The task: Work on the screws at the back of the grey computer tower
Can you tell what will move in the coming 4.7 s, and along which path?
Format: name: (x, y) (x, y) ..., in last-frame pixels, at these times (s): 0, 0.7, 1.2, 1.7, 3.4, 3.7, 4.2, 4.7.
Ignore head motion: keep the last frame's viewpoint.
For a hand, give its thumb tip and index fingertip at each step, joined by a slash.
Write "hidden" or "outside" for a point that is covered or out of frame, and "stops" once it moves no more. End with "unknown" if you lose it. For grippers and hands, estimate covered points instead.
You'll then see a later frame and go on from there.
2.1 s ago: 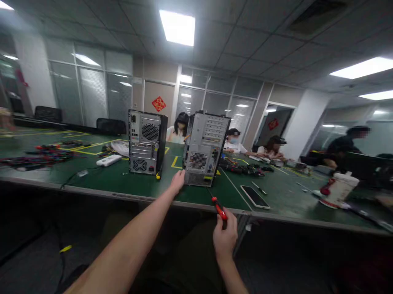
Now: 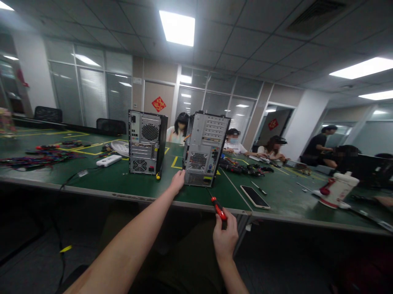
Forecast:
right hand: (219, 214)/(222, 208) (220, 217)/(215, 208) (218, 214)/(221, 210) (213, 205)/(215, 201) (213, 197)/(216, 207) (215, 198)/(215, 205) (217, 200)/(218, 207) unknown

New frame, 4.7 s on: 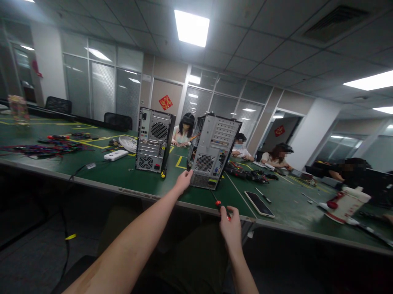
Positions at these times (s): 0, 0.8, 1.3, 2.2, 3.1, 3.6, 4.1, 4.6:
red and black screwdriver: (219, 207) (220, 204) (218, 207) (218, 205) (220, 205) (219, 205) (219, 206) (233, 203)

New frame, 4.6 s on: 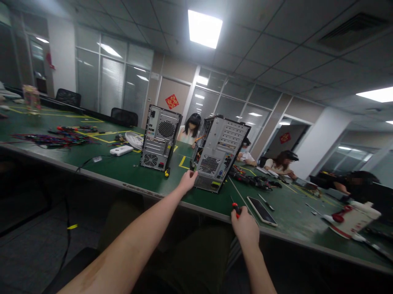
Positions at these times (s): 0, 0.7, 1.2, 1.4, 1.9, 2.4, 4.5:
red and black screwdriver: (236, 207) (227, 191) (240, 196) stops
large grey computer tower: (219, 156) (219, 155) (219, 156) (219, 156) (221, 157) (230, 159) (231, 159)
yellow and black screwdriver: (167, 171) (167, 171) (167, 171) (167, 171) (167, 171) (167, 171) (179, 159)
left hand: (197, 171)/(196, 175) (200, 178)/(197, 169) (198, 182)/(197, 168) (197, 185)/(197, 168) (199, 186)/(199, 171) (205, 189)/(205, 174) (152, 147)/(152, 147)
right hand: (235, 210)/(238, 212) (230, 174)/(232, 173) (229, 169)/(232, 161) (228, 169)/(229, 164) (231, 170)/(233, 168) (239, 174)/(241, 171) (170, 158)/(173, 157)

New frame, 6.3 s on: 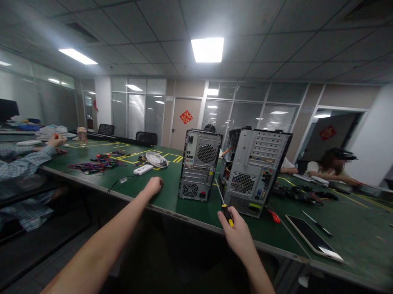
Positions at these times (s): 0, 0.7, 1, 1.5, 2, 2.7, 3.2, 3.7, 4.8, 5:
yellow and black screwdriver: (225, 208) (221, 214) (216, 215) (210, 214) (208, 214) (206, 215) (200, 209) (189, 209) (187, 207) (187, 206)
small metal screw: hidden hidden hidden (193, 193) (193, 194) (192, 193) (190, 191) (186, 186) (184, 184) (184, 184)
left hand: (162, 186)/(164, 186) (172, 183)/(172, 180) (187, 188)/(185, 186) (191, 194)/(191, 191) (192, 194)/(191, 192) (192, 195)/(191, 191) (189, 191)/(188, 190) (185, 186)/(184, 185) (185, 184)/(183, 182) (184, 184)/(183, 182)
right hand: (219, 211)/(224, 219) (217, 218)/(221, 226) (217, 222)/(217, 221) (212, 222)/(212, 219) (210, 222)/(208, 218) (208, 221)/(207, 218) (204, 222)/(202, 214) (190, 223)/(187, 215) (188, 219)/(184, 211) (188, 218)/(184, 211)

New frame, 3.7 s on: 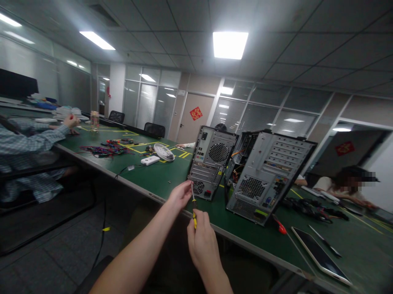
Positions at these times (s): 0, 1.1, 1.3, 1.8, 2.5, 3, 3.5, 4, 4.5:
yellow and black screwdriver: (194, 206) (192, 203) (192, 202) (192, 197) (197, 199) (199, 199) (203, 200) stops
left hand: (191, 183)/(191, 182) (191, 180)/(189, 179) (190, 180)/(189, 179) (186, 182)/(183, 176) (190, 184)/(190, 176) (190, 183)/(192, 176) stops
right hand: (194, 220)/(191, 211) (192, 215)/(189, 207) (192, 215)/(189, 207) (191, 209)/(187, 202) (198, 207)/(196, 203) (199, 210)/(198, 204) (204, 212)/(202, 204) (205, 218)/(202, 208) (204, 218)/(203, 209)

